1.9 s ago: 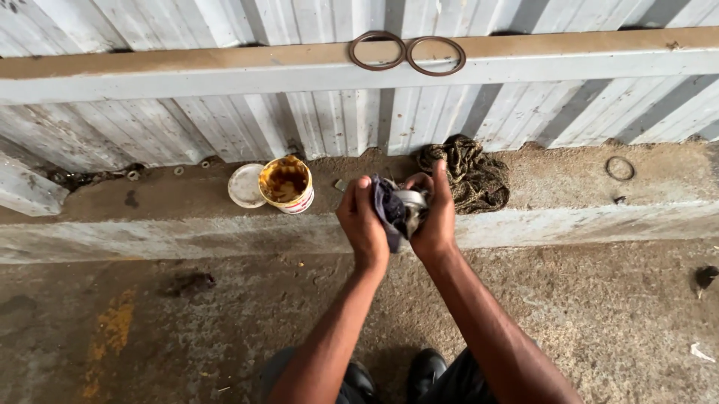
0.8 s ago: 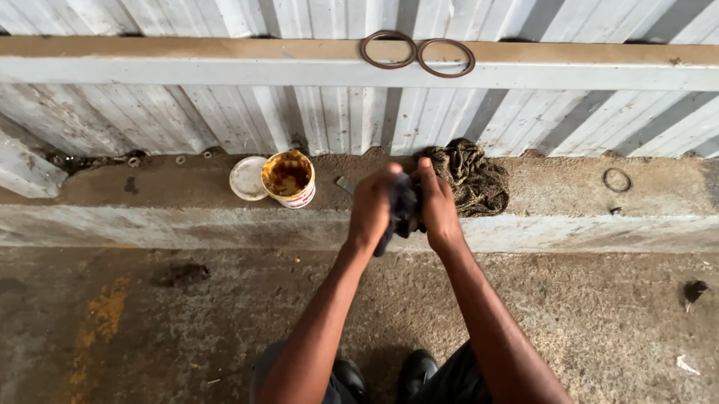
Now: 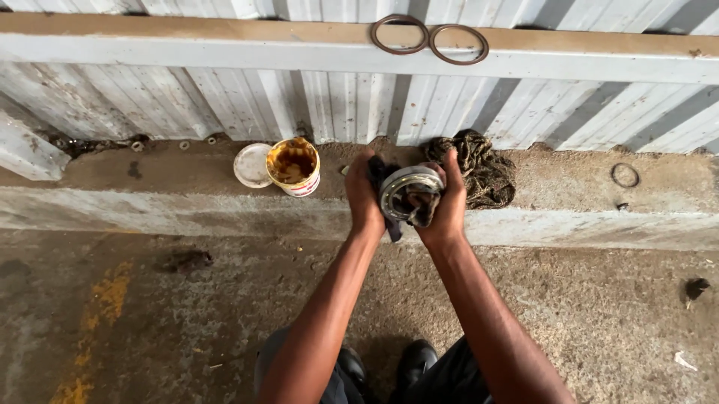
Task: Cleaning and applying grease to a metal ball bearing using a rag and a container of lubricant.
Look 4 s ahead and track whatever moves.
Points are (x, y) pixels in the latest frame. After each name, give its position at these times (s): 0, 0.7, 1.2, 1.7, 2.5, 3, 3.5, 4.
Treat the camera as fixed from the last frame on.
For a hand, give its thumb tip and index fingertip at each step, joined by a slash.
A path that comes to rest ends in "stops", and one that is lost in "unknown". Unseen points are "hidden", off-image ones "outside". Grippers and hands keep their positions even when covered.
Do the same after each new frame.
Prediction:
steel ball bearing: (411, 193) hidden hidden hidden (430, 179) (428, 180) (426, 181) (410, 183)
dark blue and white rag: (392, 200) (411, 206) (406, 204) (410, 203) (420, 204) (413, 199) (398, 197) (416, 217)
left hand: (364, 161)/(377, 162) (404, 167)/(400, 166) (391, 160)/(399, 173) (397, 161)/(405, 178) (402, 173)/(413, 184) (380, 170)/(411, 167) (365, 152)/(378, 157) (382, 162)/(409, 171)
right hand: (456, 151)/(425, 166) (441, 155)/(411, 174) (442, 155)/(416, 179) (438, 159)/(410, 179) (465, 155)/(434, 160) (469, 161)/(426, 154) (490, 146)/(441, 150) (441, 151)/(421, 147)

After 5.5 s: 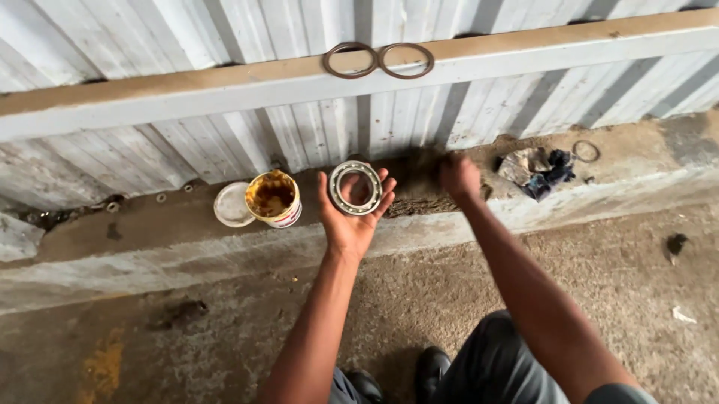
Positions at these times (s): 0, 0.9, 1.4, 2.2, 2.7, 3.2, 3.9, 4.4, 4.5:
steel ball bearing: (355, 187) (412, 220) (443, 180) stops
brown patterned rag: (425, 183) (491, 327) (436, 240) (462, 248) (457, 315) (498, 302) (477, 308) (458, 213) (411, 234)
left hand: (318, 175)/(365, 169) (376, 215)/(425, 208) (412, 206)/(412, 203) (444, 249)/(448, 237) (420, 267)/(446, 252) (364, 284)/(410, 227) (413, 265)/(446, 223) (340, 199)/(391, 163) (345, 182)/(387, 157)
right hand: (443, 161)/(452, 163) (460, 252)/(451, 232) (446, 189)/(435, 191) (443, 283)/(449, 243) (446, 334)/(432, 312) (531, 251)/(489, 257) (456, 296)/(452, 262) (502, 179)/(461, 161) (452, 216)/(415, 193)

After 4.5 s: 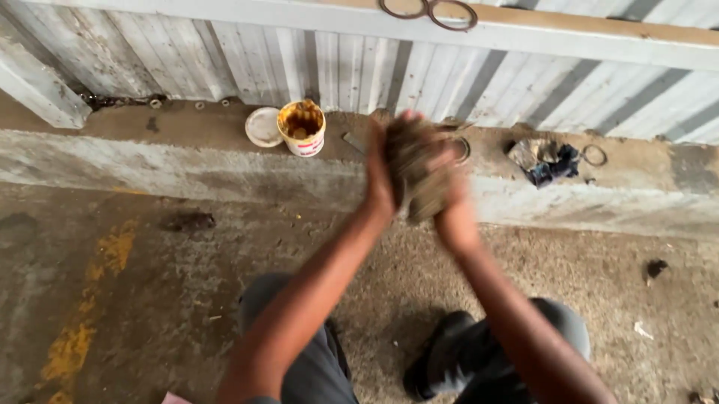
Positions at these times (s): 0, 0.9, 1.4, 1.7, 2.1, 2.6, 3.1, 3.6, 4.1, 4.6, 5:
dark blue and white rag: (545, 160) (545, 160) (545, 160) (545, 160) (545, 160) (545, 160) (545, 160) (545, 160) (522, 148) (450, 157) (439, 177)
brown patterned rag: (418, 166) (375, 185) (409, 174) (442, 211) (433, 192) (421, 194) (418, 192) (397, 227) (386, 205) (414, 222) (407, 235)
flat hacksaw blade piece: (354, 141) (354, 141) (354, 141) (354, 141) (354, 141) (354, 141) (354, 141) (354, 141) (355, 153) (424, 133) (443, 140)
left hand: (368, 117)/(409, 106) (423, 172)/(403, 122) (425, 201)/(419, 175) (429, 214)/(437, 180) (422, 211)/(433, 181) (428, 167)/(416, 141) (419, 163)/(416, 170) (385, 188)/(384, 186) (370, 173)/(368, 188) (415, 173)/(413, 182) (426, 197)/(426, 200)
right hand: (457, 161)/(428, 140) (398, 183)/(415, 153) (425, 172)/(434, 150) (443, 165)/(433, 164) (427, 171)/(422, 161) (451, 155)/(412, 163) (432, 176)/(429, 164) (514, 154)/(511, 145) (541, 141)/(548, 135) (474, 143)/(460, 137) (439, 157)/(431, 157)

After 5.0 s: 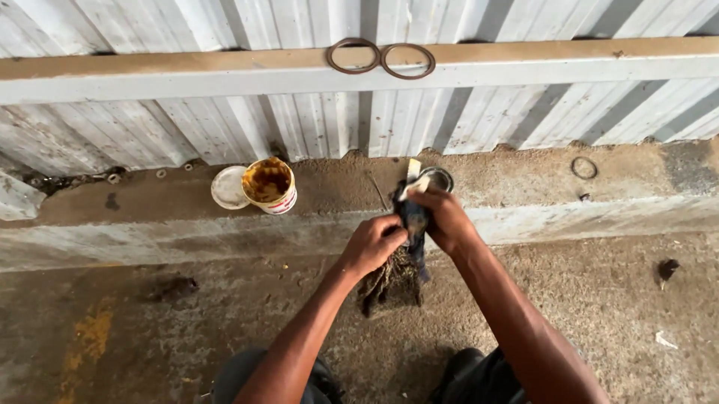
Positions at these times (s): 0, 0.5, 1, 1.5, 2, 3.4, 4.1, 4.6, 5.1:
dark blue and white rag: (413, 215) (463, 205) (467, 190) (451, 201) stops
brown patterned rag: (389, 278) (385, 297) (396, 268) (349, 225) (337, 225) (352, 230) (400, 247) (421, 248) (392, 231)
flat hacksaw blade piece: (411, 180) (416, 208) (383, 178) (242, 88) (156, 85) (205, 84) stops
thin stick: (377, 191) (377, 191) (377, 191) hidden hidden (379, 175) (422, 210) (450, 233) (435, 199)
left hand: (404, 236)/(405, 238) (402, 248)/(402, 252) (395, 216)/(392, 224) (308, 175)/(311, 165) (301, 175)/(309, 175) (324, 181)/(326, 182) (388, 196)/(388, 201) (418, 200)/(417, 205) (377, 182)/(376, 187)
right hand: (411, 194)/(405, 193) (495, 151)/(484, 149) (488, 145)/(511, 125) (281, 109)/(280, 105) (209, 89)/(195, 86) (381, 200)/(383, 201) (449, 238)/(446, 238) (446, 253)/(452, 254) (433, 222)/(428, 228)

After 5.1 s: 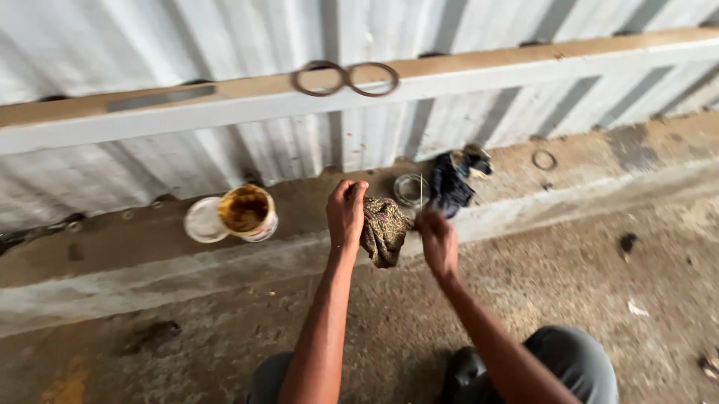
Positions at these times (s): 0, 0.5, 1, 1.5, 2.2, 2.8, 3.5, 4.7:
brown patterned rag: (384, 230) (353, 229) (350, 233) (352, 230) (355, 227) (356, 228) (355, 227) (410, 208)
thin stick: (421, 193) (275, 68) (273, 63) (270, 58) (267, 31) (277, 52) hidden hidden
left hand: (363, 183)/(362, 188) (318, 184)/(320, 188) (314, 186)/(317, 189) (317, 183)/(319, 184) (322, 180)/(325, 182) (322, 181)/(326, 183) (322, 181)/(324, 183) (410, 226)/(395, 199)
right hand: (422, 216)/(418, 223) (302, 68)/(302, 61) (301, 59)/(285, 51) (271, 40)/(273, 42) (270, 40)/(273, 38) (272, 16)/(274, 28) (289, 50)/(300, 62) (412, 210)/(406, 209)

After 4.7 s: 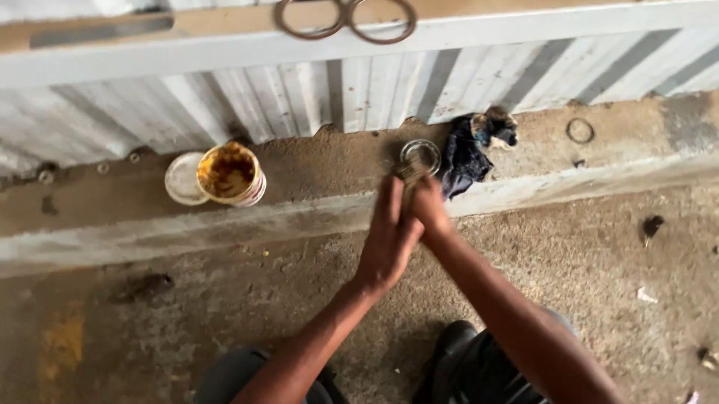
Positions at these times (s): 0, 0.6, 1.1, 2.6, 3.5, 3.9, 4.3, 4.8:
steel ball bearing: (420, 157) (420, 157) (418, 153) (382, 173) (382, 182) (380, 171) stops
brown patterned rag: (409, 180) (531, 122) (521, 125) stops
left hand: (402, 211)/(390, 173) (412, 185)/(418, 173) (422, 171)/(417, 158) (362, 150)/(377, 170) (378, 172)/(389, 176) (379, 161)/(390, 164) (381, 169)/(393, 166) (387, 164)/(397, 162)
right hand: (411, 181)/(405, 178) (496, 139)/(504, 130) (476, 138)/(472, 132) (372, 213)/(388, 136) (365, 214)/(384, 147) (387, 176)/(390, 148) (403, 151)/(388, 168) (408, 151)/(395, 163)

